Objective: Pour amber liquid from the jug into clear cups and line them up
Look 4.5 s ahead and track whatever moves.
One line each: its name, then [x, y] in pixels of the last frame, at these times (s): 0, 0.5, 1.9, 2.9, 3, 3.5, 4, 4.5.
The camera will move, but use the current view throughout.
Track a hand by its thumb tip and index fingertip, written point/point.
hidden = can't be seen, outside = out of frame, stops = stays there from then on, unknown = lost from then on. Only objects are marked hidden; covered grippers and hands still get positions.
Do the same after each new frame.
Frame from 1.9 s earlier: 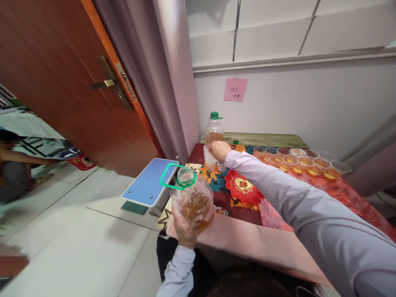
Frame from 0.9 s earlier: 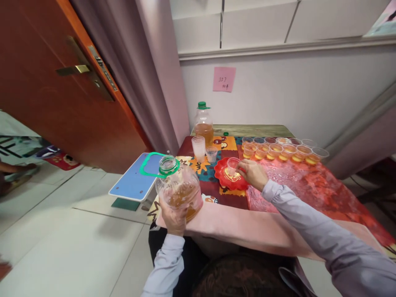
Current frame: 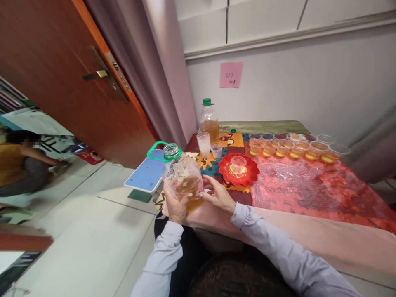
open plastic jug with green handle: [183, 179] [198, 170] [203, 172] [205, 170] stops
left hand: [190, 193]/[170, 178] [203, 184]/[182, 166] [209, 180]/[197, 155] [213, 176]/[201, 157] stops
right hand: [198, 194]/[200, 177] [207, 190]/[203, 173] [213, 182]/[198, 185] [215, 179]/[198, 182] stops

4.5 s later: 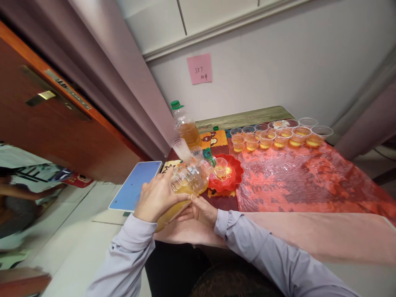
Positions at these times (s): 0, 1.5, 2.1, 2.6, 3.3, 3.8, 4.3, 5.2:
open plastic jug with green handle: [181, 186] [181, 185] [182, 181] [157, 203] stops
clear plastic cup: [220, 168] [220, 168] [220, 168] [220, 168] [220, 168] [231, 161] [263, 156] [326, 146]
left hand: [189, 192]/[175, 169] [189, 193]/[175, 169] [188, 194]/[162, 166] [167, 209]/[147, 200] [167, 213]/[147, 202] [169, 209]/[147, 198] [170, 208]/[147, 198] [170, 212]/[148, 201]
right hand: [191, 195]/[175, 198] [191, 195]/[176, 199] [190, 197]/[185, 190] [187, 199]/[184, 193] [216, 173]/[220, 159] [225, 166]/[232, 156] unknown

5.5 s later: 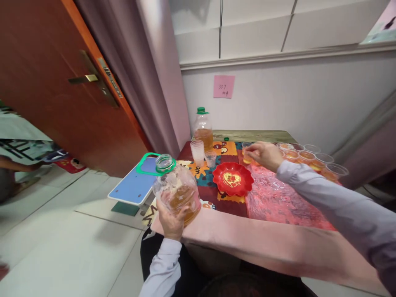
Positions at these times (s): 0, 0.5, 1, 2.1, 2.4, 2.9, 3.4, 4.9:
open plastic jug with green handle: [176, 191] [178, 193] [179, 193] [176, 192] [176, 192] [177, 189] [193, 179] [198, 182]
clear plastic cup: hidden [197, 149] [197, 147] [232, 174] stops
left hand: [186, 206]/[162, 192] [186, 208]/[162, 193] [188, 209]/[160, 195] [186, 206]/[161, 191] [186, 205]/[162, 191] [188, 204]/[165, 190] [200, 191]/[174, 174] [203, 190]/[191, 169]
right hand: [247, 152]/[248, 151] [198, 149]/[197, 146] [197, 148]/[199, 149] [236, 175]/[235, 176] [236, 177]/[233, 169] [189, 207]/[193, 185] [197, 207]/[197, 188] [202, 200]/[193, 192]

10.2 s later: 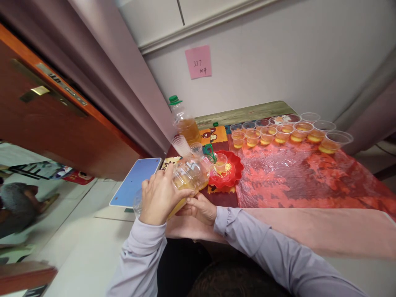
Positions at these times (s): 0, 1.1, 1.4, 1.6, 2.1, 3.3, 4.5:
open plastic jug with green handle: [181, 181] [180, 181] [181, 181] [183, 179] [157, 197] [159, 192] [158, 193]
left hand: [190, 188]/[175, 169] [190, 188]/[176, 168] [190, 188]/[175, 166] [190, 191]/[169, 165] [170, 208]/[145, 196] [171, 208]/[145, 196] [172, 203]/[146, 193]
right hand: [184, 200]/[179, 193] [185, 199]/[179, 194] [184, 199]/[179, 191] [183, 200]/[183, 188] [182, 202]/[182, 190] [213, 169]/[219, 157] unknown

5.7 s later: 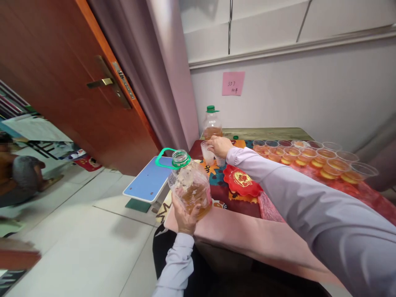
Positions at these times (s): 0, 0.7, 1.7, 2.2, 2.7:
clear plastic cup: [207, 148] [208, 148] [245, 171] stops
right hand: [209, 148]/[208, 146] [210, 147]/[211, 148] [247, 174]/[248, 176] [244, 174]/[247, 162] [206, 196]/[206, 179]

